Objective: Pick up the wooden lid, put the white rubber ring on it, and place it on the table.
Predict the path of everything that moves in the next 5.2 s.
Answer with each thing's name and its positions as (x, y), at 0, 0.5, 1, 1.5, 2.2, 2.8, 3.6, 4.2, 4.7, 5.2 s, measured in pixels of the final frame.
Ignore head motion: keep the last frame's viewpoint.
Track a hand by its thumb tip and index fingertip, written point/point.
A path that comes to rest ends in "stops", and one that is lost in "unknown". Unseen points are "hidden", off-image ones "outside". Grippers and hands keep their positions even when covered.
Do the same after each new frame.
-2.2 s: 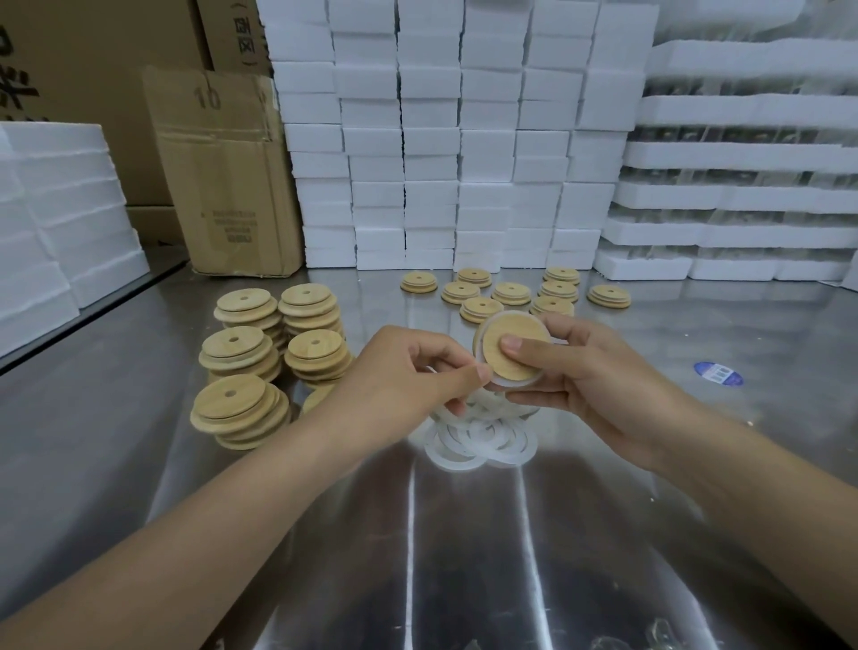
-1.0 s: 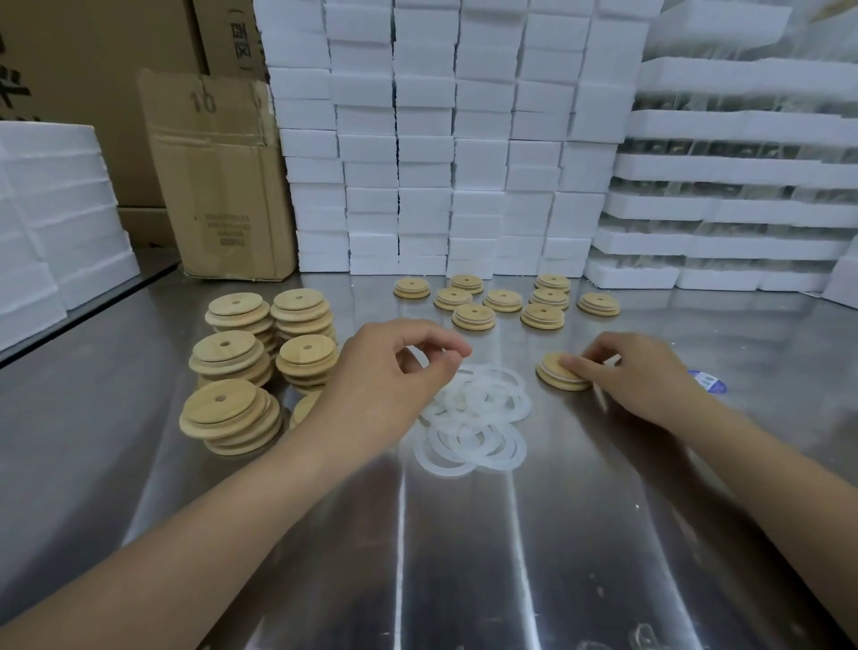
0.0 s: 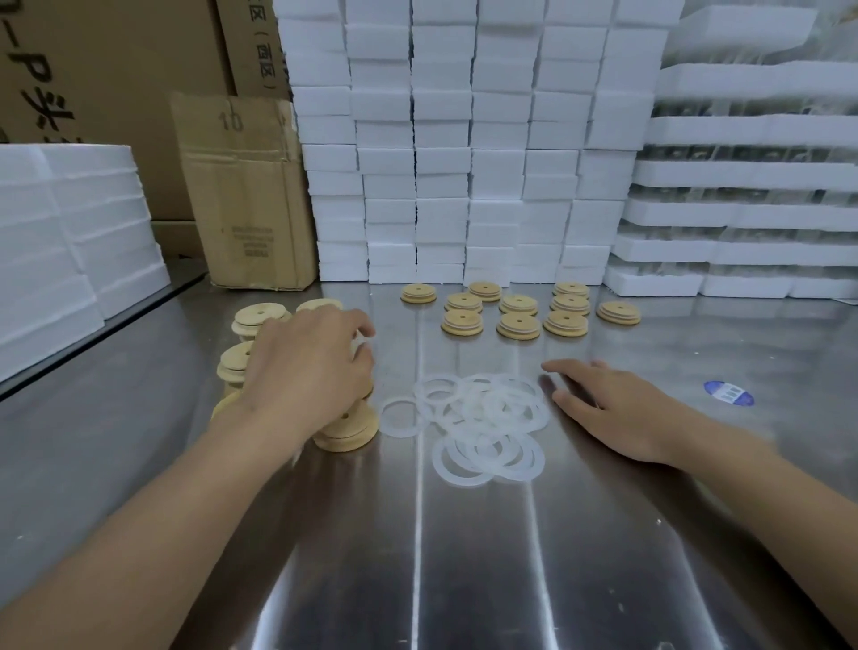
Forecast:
round wooden lid: (237, 358) (248, 356) (247, 358) (468, 431) (477, 351) (473, 361) (498, 383) (490, 385) (499, 385) (501, 385)
white rubber ring: hidden hidden hidden hidden hidden (508, 390) (498, 374) (491, 383) (499, 383) (502, 382)
left hand: (364, 332)/(373, 324) (300, 344)/(278, 327) (303, 345)/(286, 321) (497, 443)/(490, 399) (487, 336)/(469, 351) (453, 332)/(474, 354) (494, 357)/(515, 348) (481, 358)/(485, 352) (475, 359)/(475, 370) (480, 361)/(478, 374)
right hand: (558, 388)/(543, 363) (556, 390)/(539, 370) (556, 388)/(541, 369) (539, 395)/(524, 390) (520, 400)/(523, 397) (529, 364)/(520, 345) (516, 356)/(518, 339) (514, 365)/(510, 360) (522, 357)/(519, 356) (525, 357)/(522, 359)

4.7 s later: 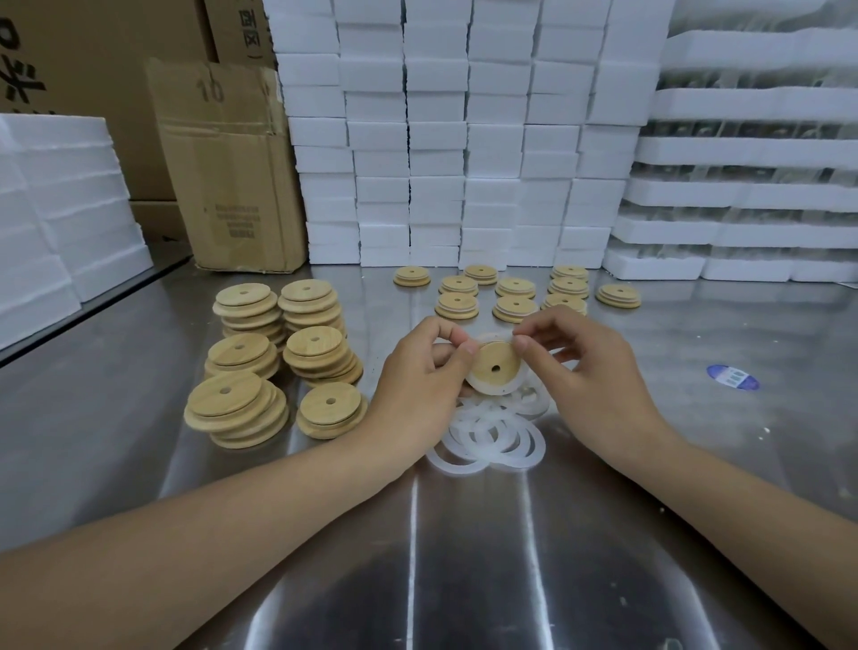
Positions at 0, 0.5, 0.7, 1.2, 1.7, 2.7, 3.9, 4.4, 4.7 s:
round wooden lid: (495, 366) (498, 365) (498, 365) (498, 362) (498, 362) (518, 352) (520, 340) (526, 355) (536, 342)
white rubber ring: (495, 366) (498, 365) (499, 365) (500, 358) (498, 361) (518, 351) (517, 343) (525, 357) (533, 346)
left hand: (469, 341)/(469, 352) (475, 343)/(473, 357) (476, 345)/(475, 356) (476, 353)/(470, 355) (479, 355)/(470, 359) (482, 350)/(487, 371) (483, 354)/(490, 375) (494, 375)/(490, 394) (495, 376)/(502, 392)
right hand: (519, 338)/(515, 338) (522, 338)/(519, 341) (523, 337)/(519, 340) (529, 356)/(526, 338) (525, 372)/(528, 357) (528, 348)/(511, 340) (530, 337)/(512, 332) (510, 354)/(501, 350) (525, 334)/(511, 344)

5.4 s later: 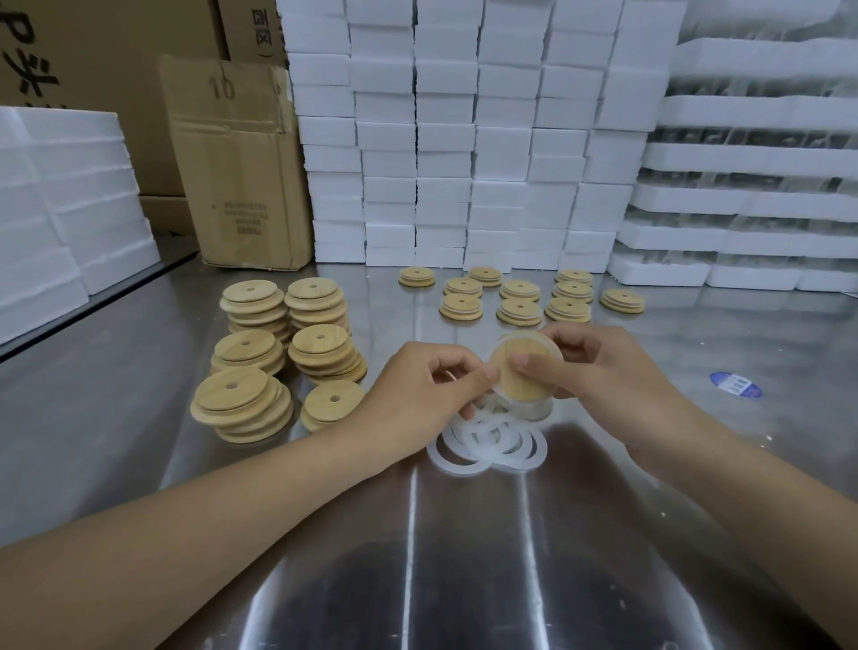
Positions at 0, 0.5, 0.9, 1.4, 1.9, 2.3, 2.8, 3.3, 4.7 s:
round wooden lid: (524, 367) (533, 354) (529, 351) (530, 348) (555, 333) (592, 368) (514, 320) stops
round wooden lid: (251, 293) (251, 293) (251, 293) (251, 293) (251, 293) (251, 293) (251, 293) hidden (460, 356)
white rubber ring: (524, 367) (531, 357) (527, 352) (529, 350) (554, 334) (592, 370) (515, 322) stops
left hand: (494, 369)/(489, 394) (498, 369)/(495, 375) (495, 361)/(485, 360) (477, 358)/(489, 326) (474, 364)/(491, 361) (471, 364)/(490, 363) (475, 369)/(494, 374) (332, 281)/(338, 262) (503, 389)/(486, 330)
right hand: (518, 354)/(515, 357) (529, 342)/(514, 345) (530, 341)/(515, 341) (526, 343)/(529, 339) (549, 327)/(558, 320) (580, 348)/(598, 343) (549, 381)/(540, 337) (548, 379)/(535, 354) (535, 384)/(537, 389)

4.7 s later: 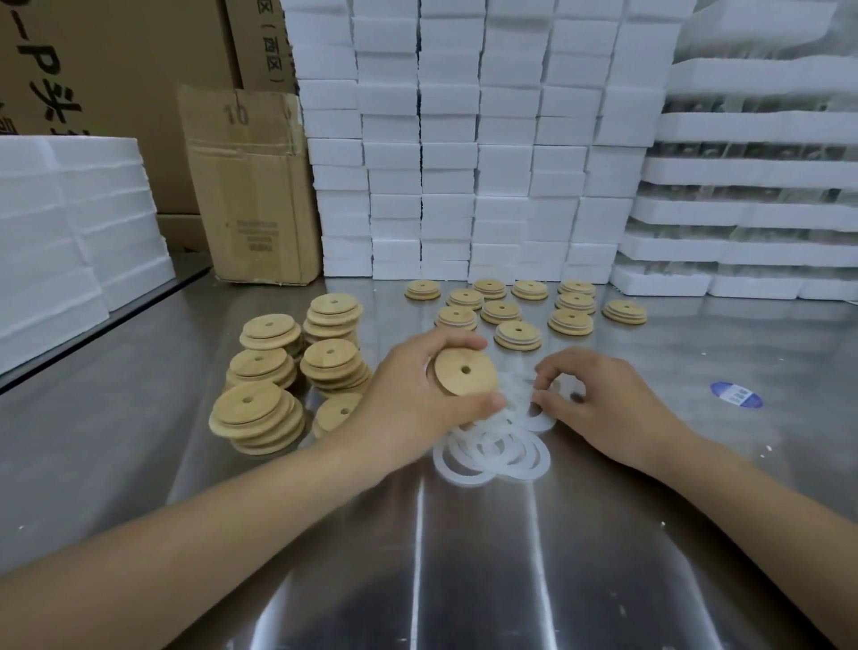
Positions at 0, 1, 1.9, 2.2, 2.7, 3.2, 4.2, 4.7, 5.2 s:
round wooden lid: (464, 371) (460, 376) (484, 392) (480, 387) (481, 374) (482, 389) stops
white rubber ring: hidden (549, 385) (518, 395) (509, 397) (489, 385) (483, 392) stops
left hand: (505, 402)/(488, 345) (487, 376)/(470, 332) (494, 377)/(506, 347) (491, 384)/(504, 349) (494, 381)/(509, 332) (481, 376)/(500, 355) (464, 369)/(490, 351) (470, 365)/(491, 354) (465, 376)/(484, 348)
right hand: (537, 396)/(540, 401) (541, 374)/(538, 361) (503, 375)/(501, 348) (507, 368)/(503, 351) (499, 376)/(500, 372) (502, 376)/(504, 375) (508, 380)/(510, 391) (508, 399)/(516, 411) (511, 379)/(516, 387)

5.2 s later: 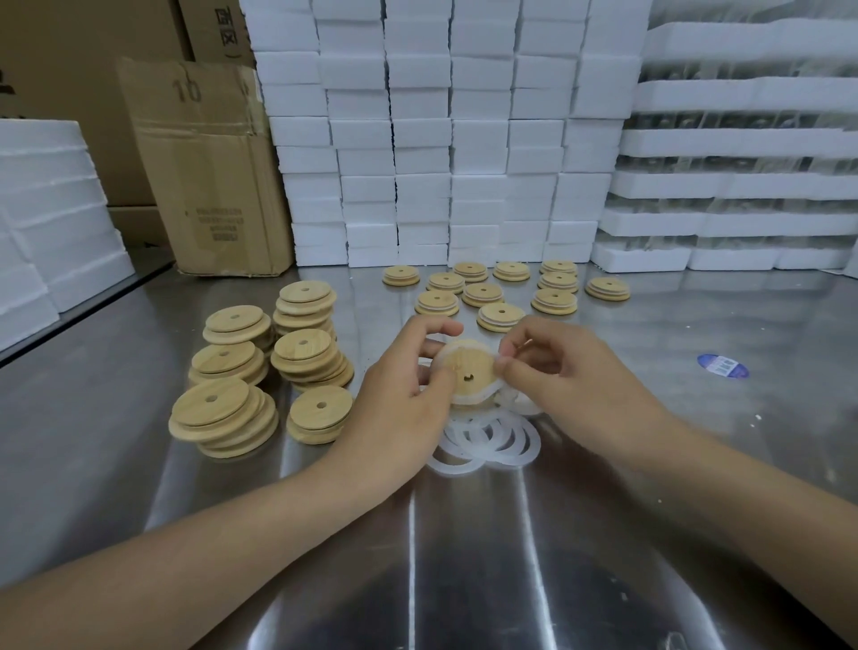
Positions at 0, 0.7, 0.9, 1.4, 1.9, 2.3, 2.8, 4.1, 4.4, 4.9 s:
round wooden lid: (466, 373) (465, 385) (465, 385) (467, 387) (458, 368) (471, 386) (472, 388) (478, 386) (464, 376) (468, 370)
white rubber ring: (468, 371) (466, 386) (466, 387) (468, 390) (460, 368) (471, 383) (474, 385) (478, 384) (466, 376) (470, 370)
left hand: (449, 360)/(468, 330) (471, 366)/(476, 358) (470, 367)/(474, 358) (470, 367)/(476, 360) (468, 368)/(456, 344) (481, 380)/(478, 362) (488, 383)/(490, 362) (483, 375)/(489, 361) (472, 363)/(477, 349) (472, 360)/(477, 342)
right hand: (497, 361)/(503, 369) (490, 363)/(494, 372) (495, 366)/(503, 378) (499, 384)/(506, 387) (493, 386)/(500, 387) (498, 359)/(496, 360) (490, 367)/(497, 370) (497, 353)/(504, 363) (496, 365)/(501, 374) (505, 363)/(502, 377)

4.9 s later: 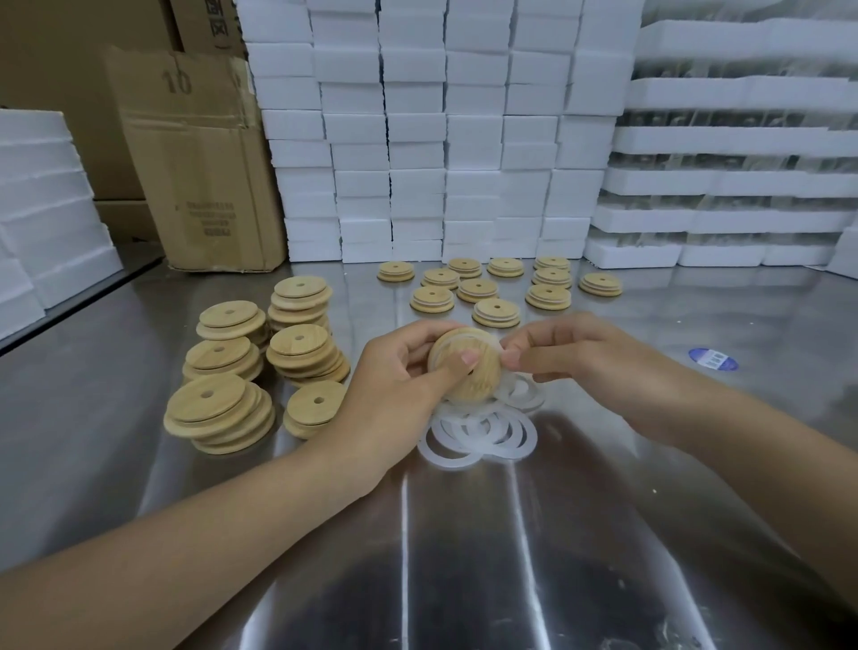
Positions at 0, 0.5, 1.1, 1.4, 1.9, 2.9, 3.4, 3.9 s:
round wooden lid: (465, 365) (487, 385) (479, 381) (473, 383) (476, 383) (551, 346) (521, 301) (521, 301)
white rubber ring: (466, 365) (487, 383) (479, 380) (473, 382) (476, 383) (551, 347) (521, 303) (521, 303)
left hand: (470, 355)/(474, 336) (485, 382)/(489, 363) (478, 374)/(486, 343) (468, 372)/(475, 356) (486, 373)/(468, 340) (462, 348)/(473, 325) (337, 246)/(336, 218) (360, 278)/(330, 264)
right hand: (502, 357)/(498, 371) (503, 348)/(502, 358) (502, 370)/(513, 374) (502, 378)/(513, 370) (483, 375)/(479, 356) (550, 359)/(569, 323) (538, 364)/(534, 328) (527, 358)/(512, 344)

